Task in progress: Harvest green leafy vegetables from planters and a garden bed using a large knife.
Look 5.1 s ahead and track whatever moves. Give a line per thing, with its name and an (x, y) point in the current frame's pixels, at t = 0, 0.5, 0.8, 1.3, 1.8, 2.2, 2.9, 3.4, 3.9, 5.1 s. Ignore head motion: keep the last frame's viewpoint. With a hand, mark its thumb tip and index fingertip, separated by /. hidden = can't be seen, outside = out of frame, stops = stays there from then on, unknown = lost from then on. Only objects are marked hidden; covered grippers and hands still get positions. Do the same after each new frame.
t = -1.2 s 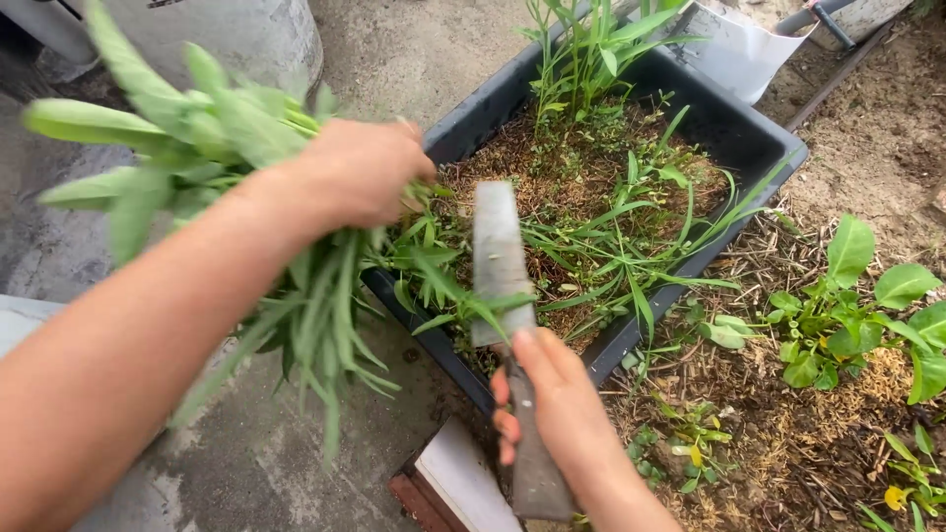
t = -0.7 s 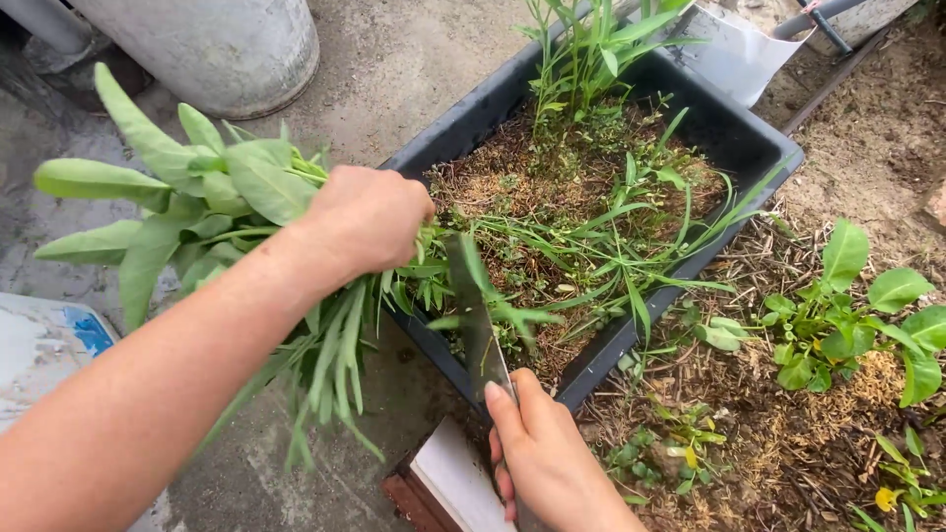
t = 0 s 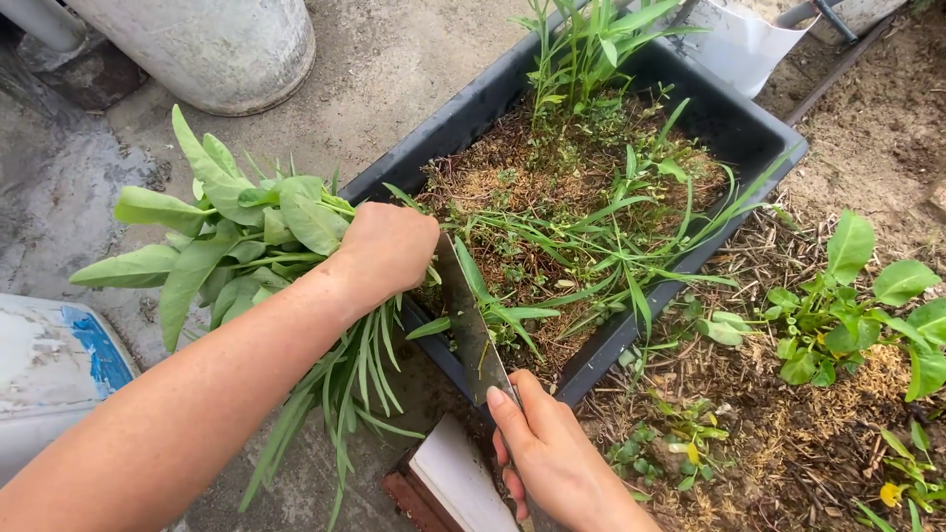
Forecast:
large cleaver knife: (482, 362) (468, 334) (482, 354) (624, 338) (548, 388) (540, 376) (511, 356) (513, 378) outside outside
bunch of leafy greens: (273, 273) (281, 270) (298, 284) (283, 251) (316, 293) (304, 284) (305, 279) (317, 290) (427, 215) outside
left hand: (408, 256)/(409, 253) (401, 263)/(402, 254) (417, 263)/(424, 242) (427, 215)/(405, 179) (437, 261)/(397, 240) (422, 256)/(419, 251) (429, 273)/(409, 252) (432, 260)/(412, 234) (448, 93)/(446, 72) outside
right hand: (489, 395)/(497, 419) (460, 337)/(467, 359) (473, 358)/(477, 379) (629, 354)/(617, 362) (548, 396)/(562, 427) (543, 388)/(549, 416) (516, 355)/(517, 379) (519, 376)/(516, 399) outside outside

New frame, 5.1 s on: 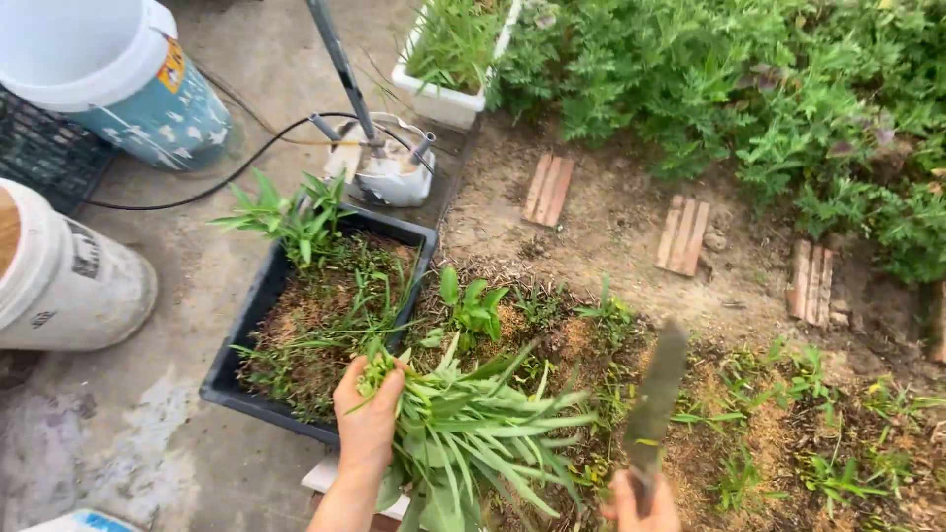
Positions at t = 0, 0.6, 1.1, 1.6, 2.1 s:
large cleaver knife: (647, 432) (438, 501) (57, 506) outside outside
bunch of leafy greens: (451, 429) outside outside outside outside
left hand: (397, 369)/(392, 359) (367, 491)/(373, 473) outside/(62, 520) outside outside
right hand: (616, 476)/(624, 464) outside/(433, 522) outside outside outside

